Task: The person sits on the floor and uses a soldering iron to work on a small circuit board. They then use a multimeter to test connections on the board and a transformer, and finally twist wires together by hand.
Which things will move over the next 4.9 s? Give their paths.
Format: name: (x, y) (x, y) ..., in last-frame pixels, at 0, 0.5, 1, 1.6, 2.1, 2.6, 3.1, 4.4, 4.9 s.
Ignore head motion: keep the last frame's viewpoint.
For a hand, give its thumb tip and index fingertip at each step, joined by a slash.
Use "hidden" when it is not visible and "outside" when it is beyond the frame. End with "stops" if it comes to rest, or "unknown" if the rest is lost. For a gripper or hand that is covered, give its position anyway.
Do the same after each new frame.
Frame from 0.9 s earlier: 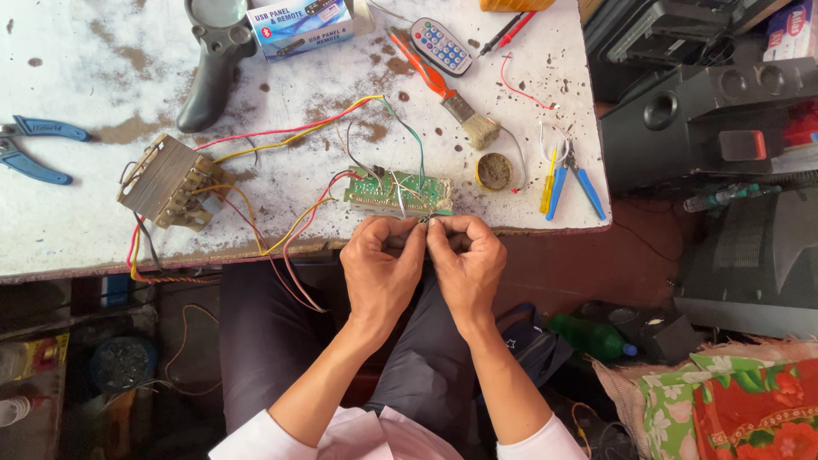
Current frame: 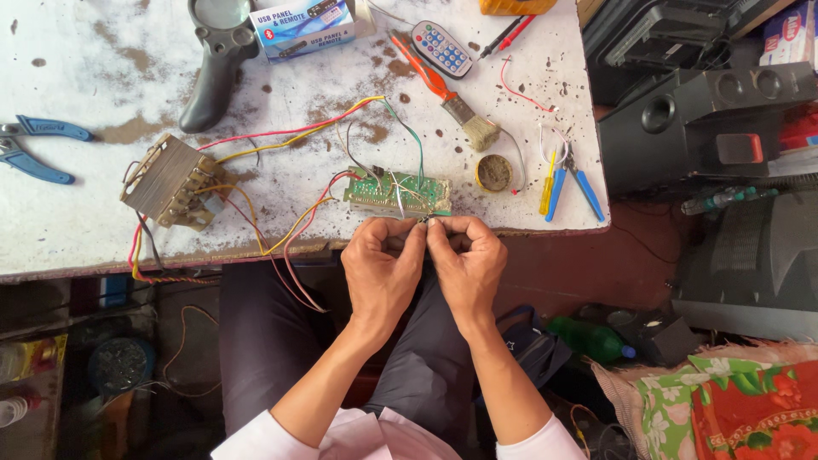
small black USB panel module with white wires: hidden hidden hidden (421, 267) (416, 265) (411, 296) (407, 296) (416, 288) (416, 285)
left hand: (419, 227)/(410, 227) (418, 227)/(410, 226) (418, 226)/(409, 227) (391, 264)/(387, 255) (361, 275)/(360, 262) (369, 291)/(371, 269) (379, 307)/(388, 287) (372, 279)/(406, 281) (371, 277)/(406, 273)
right hand: (433, 221)/(436, 224) (433, 220)/(435, 225) (432, 221)/(435, 226) (455, 270)/(456, 256) (403, 276)/(416, 250) (427, 292)/(418, 278) (430, 292)/(416, 285) (468, 286)/(468, 274) (459, 286)/(458, 276)

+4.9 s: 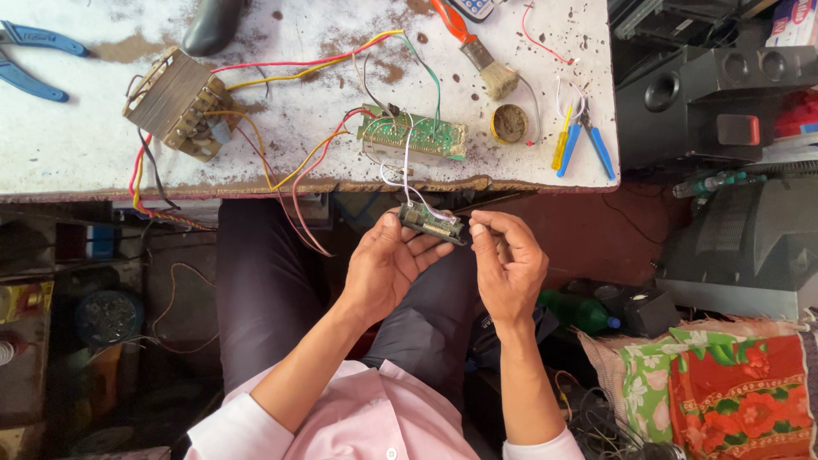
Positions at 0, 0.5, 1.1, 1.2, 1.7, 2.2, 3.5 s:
small black USB panel module with white wires: (433, 224) (435, 226) (440, 221) (440, 221) (440, 222) (420, 220) (392, 209)
left hand: (388, 213)/(423, 211) (397, 211)/(425, 217) (389, 199)/(440, 213) (389, 199)/(440, 213) (389, 199)/(439, 213) (381, 212)/(409, 214) (373, 210)/(380, 193)
right hand: (477, 226)/(477, 215) (464, 238)/(470, 220) (484, 218)/(475, 208) (485, 218)/(475, 208) (482, 219)/(472, 209) (454, 233)/(451, 223) (408, 182)/(410, 170)

